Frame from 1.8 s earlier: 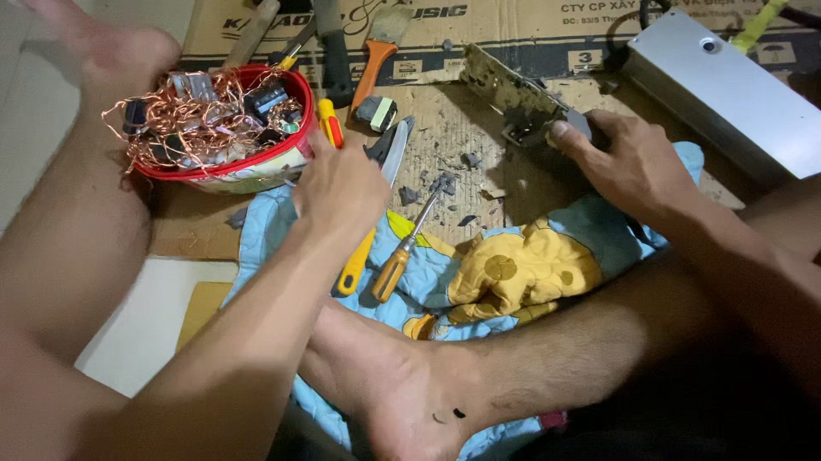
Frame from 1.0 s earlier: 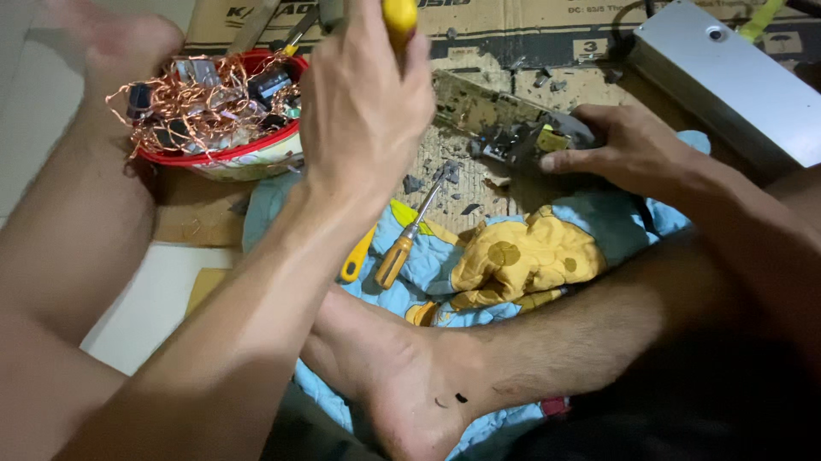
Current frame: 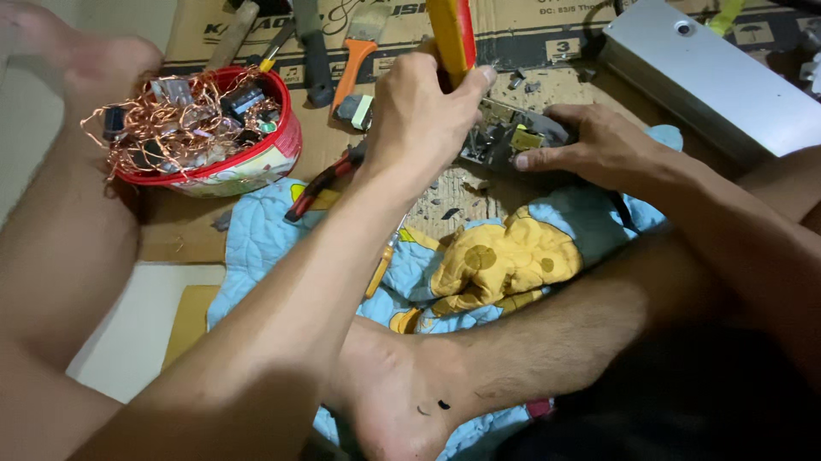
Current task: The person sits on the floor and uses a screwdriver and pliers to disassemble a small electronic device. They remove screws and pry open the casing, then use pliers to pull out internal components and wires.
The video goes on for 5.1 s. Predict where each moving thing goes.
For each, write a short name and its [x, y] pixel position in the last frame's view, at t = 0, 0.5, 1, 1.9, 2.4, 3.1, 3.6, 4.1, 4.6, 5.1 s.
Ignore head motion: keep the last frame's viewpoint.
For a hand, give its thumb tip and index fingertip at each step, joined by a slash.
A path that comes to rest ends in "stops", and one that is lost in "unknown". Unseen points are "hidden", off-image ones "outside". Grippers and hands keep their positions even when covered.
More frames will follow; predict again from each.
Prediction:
large yellow and red screwdriver: [457, 61] [459, 57] [477, 68] [492, 56] [495, 41] [488, 35] [465, 39] [461, 42] [470, 67] [474, 51]
circuit board with gray potting: [511, 136] [507, 134] [502, 128] [516, 131] [512, 126] [484, 142] [480, 139] [479, 137] [491, 132] [501, 132]
left hand: [484, 69]/[471, 86] [489, 66]/[469, 80] [506, 81]/[477, 65] [515, 61]/[465, 47] [524, 53]/[481, 9] [501, 65]/outside [495, 54]/[459, 2] [499, 56]/[450, 20] [500, 91]/[465, 62] [521, 64]/[459, 31]
right hand: [515, 163]/[539, 113] [514, 163]/[540, 151] [491, 142]/[488, 116] [498, 130]/[492, 117] [497, 134]/[496, 104] [471, 130]/[467, 113] [462, 138]/[456, 105] [462, 137]/[470, 120] [470, 136]/[478, 123] [476, 136]/[472, 107]

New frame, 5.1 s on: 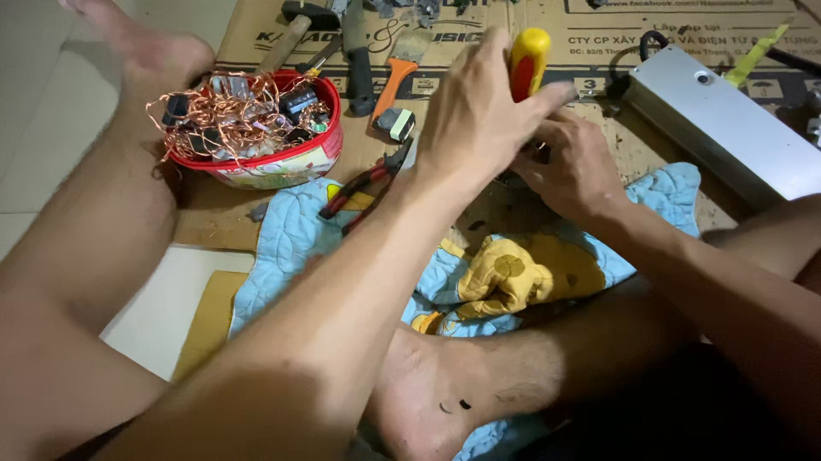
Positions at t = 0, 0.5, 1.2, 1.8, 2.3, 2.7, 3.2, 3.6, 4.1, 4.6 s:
large yellow and red screwdriver: [525, 77] [544, 72] [523, 82] [517, 86] [524, 84] [518, 91] [474, 78] [439, 153] stops
circuit board with gray potting: [534, 154] [534, 155] [525, 157] [517, 164] [515, 163] [523, 159] [512, 145] [505, 149] [511, 150] [504, 144]
left hand: [569, 91]/[512, 59] [550, 103]/[537, 35] [563, 103]/[512, 68] [523, 119]/[516, 98] [521, 117]/[521, 99] [527, 127]/[526, 107] [500, 101]/[477, 106] [450, 173]/[418, 147] [496, 182]/[495, 184] [491, 177]/[485, 179]
right hand: [510, 155]/[509, 129] [530, 146]/[524, 130] [511, 152]/[514, 127] [517, 145]/[526, 146] [511, 148]/[509, 131] [515, 156]/[514, 146] [506, 175]/[523, 133] [533, 199]/[564, 189] [528, 198]/[552, 184] [526, 195]/[551, 176]

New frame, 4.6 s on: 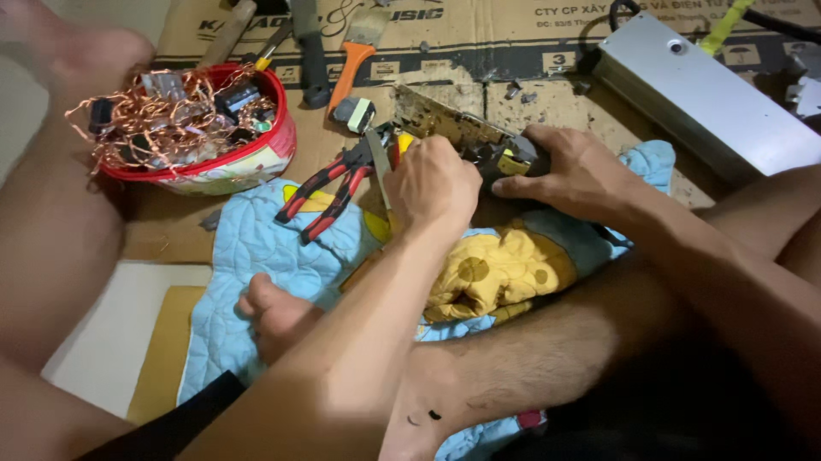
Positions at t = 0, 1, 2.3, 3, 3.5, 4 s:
yellow-handled knife: [386, 190] [386, 190] [386, 190] [400, 224] [400, 236] [401, 248]
left hand: [455, 168]/[450, 170] [459, 173]/[457, 175] [265, 76]/[259, 83] [417, 203]/[387, 203] [361, 181]/[322, 163] [429, 159]/[408, 168]
right hand: [492, 186]/[519, 163] [492, 189]/[520, 165] [488, 187]/[522, 138] [487, 192]/[518, 164] [490, 186]/[518, 155] [483, 181]/[520, 153]

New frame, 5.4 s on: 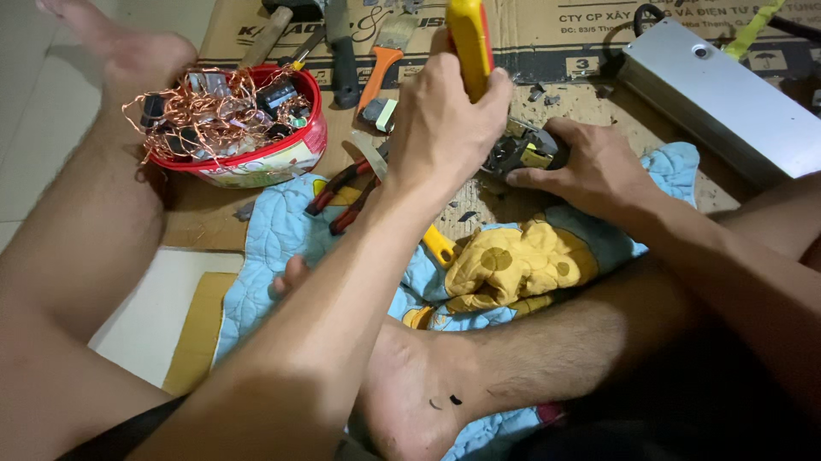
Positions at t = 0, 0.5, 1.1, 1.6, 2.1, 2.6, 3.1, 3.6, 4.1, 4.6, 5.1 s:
large yellow and red screwdriver: [475, 70] [484, 71] [511, 91] [521, 73] [525, 50] [518, 36] [510, 37] [521, 28] [518, 42] [527, 49] [517, 71]
circuit board with gray potting: [516, 146] [517, 150] [522, 149] [526, 148] [528, 144] [504, 150] [497, 155] [501, 152] [510, 153] stops
left hand: [501, 66]/[475, 73] [508, 72]/[484, 84] [526, 107]/[504, 64] [544, 88]/[503, 74] [561, 56]/[507, 22] [562, 39]/outside [548, 39]/[524, 11] [517, 63]/outside [522, 74]/outside [550, 82]/[540, 38] [544, 104]/[516, 52]
right hand: [509, 180]/[555, 165] [504, 181]/[552, 163] [510, 148]/[508, 132] [516, 146]/[505, 130] [525, 147]/[499, 124] [493, 147]/[479, 130] [489, 148]/[480, 133] [488, 145]/[487, 129] [502, 146]/[495, 143] [504, 149]/[494, 138] [508, 156]/[507, 142]

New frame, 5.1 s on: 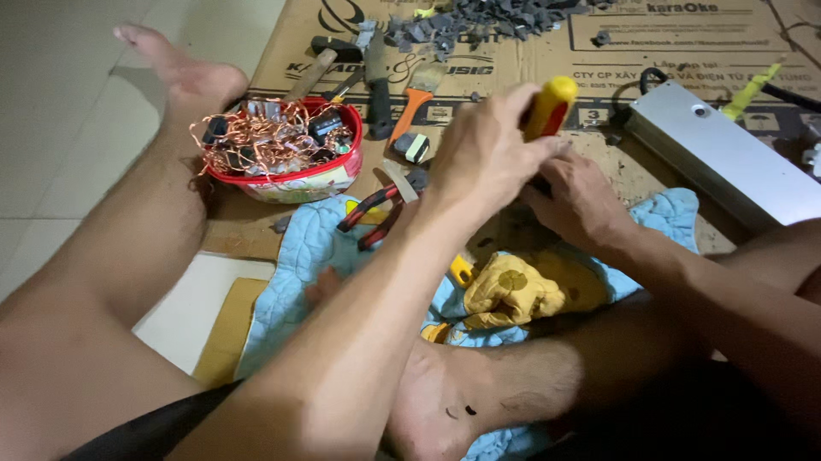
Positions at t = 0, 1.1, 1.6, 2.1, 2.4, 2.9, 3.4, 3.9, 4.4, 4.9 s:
large yellow and red screwdriver: [546, 118] [548, 121] [546, 133] [544, 126] [523, 132] [540, 128] [521, 131] [420, 162] [430, 174] [430, 174]
circuit board with gray potting: [534, 186] [545, 185] [543, 186] [540, 186] [536, 185] [531, 189] [532, 190] [510, 177] [522, 173] [522, 172]
left hand: [565, 146]/[543, 102] [569, 150]/[528, 113] [556, 161]/[541, 125] [549, 169]/[539, 156] [551, 155]/[517, 146] [533, 167]/[521, 160] [525, 170]/[513, 158] [454, 171]/[446, 193] [509, 212]/[516, 206] [500, 198]/[506, 196]
right hand: [527, 189]/[527, 177] [533, 182]/[527, 167] [529, 190]/[535, 173] [525, 184]/[519, 166] [518, 193]/[530, 171] [559, 169]/[551, 146] [564, 164]/[549, 143] [537, 228]/[563, 210] [534, 216]/[568, 204] [538, 212]/[562, 203]

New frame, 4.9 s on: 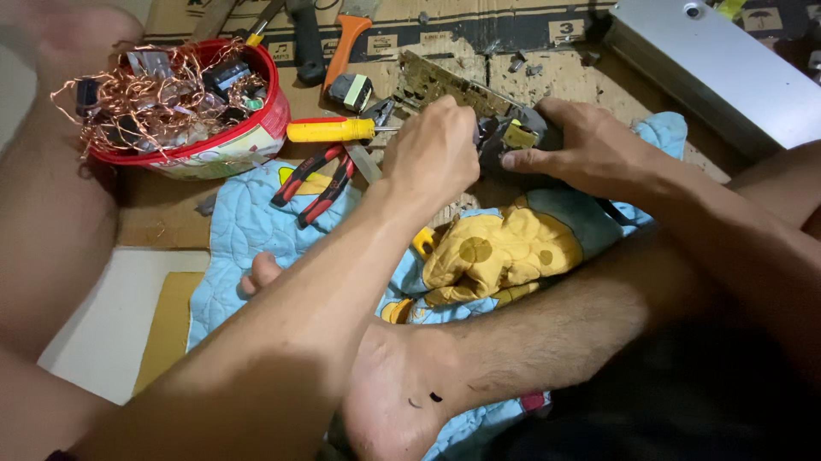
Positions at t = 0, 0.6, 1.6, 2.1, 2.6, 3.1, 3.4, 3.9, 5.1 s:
circuit board with gray potting: [481, 111] [479, 103] [477, 115] [472, 119] [472, 114] [454, 150] [460, 151] [460, 160] [454, 155]
small amber-handled screwdriver: [380, 238] [380, 238] [380, 238] [380, 238] [375, 227] hidden hidden hidden [415, 174]
left hand: [458, 146]/[465, 143] [475, 150]/[462, 140] [231, 47]/[221, 26] [362, 132]/[361, 137] [364, 242]/[360, 232] [403, 186]/[404, 212] [406, 197]/[402, 211] [402, 194]/[420, 212] [435, 181]/[445, 180]
right hand: [501, 160]/[531, 144] [500, 158]/[529, 142] [497, 153]/[528, 127] [502, 154]/[529, 134] [500, 172]/[541, 113] [495, 213]/[515, 122] [497, 207]/[524, 149] [498, 210]/[518, 150] [495, 213]/[519, 141]

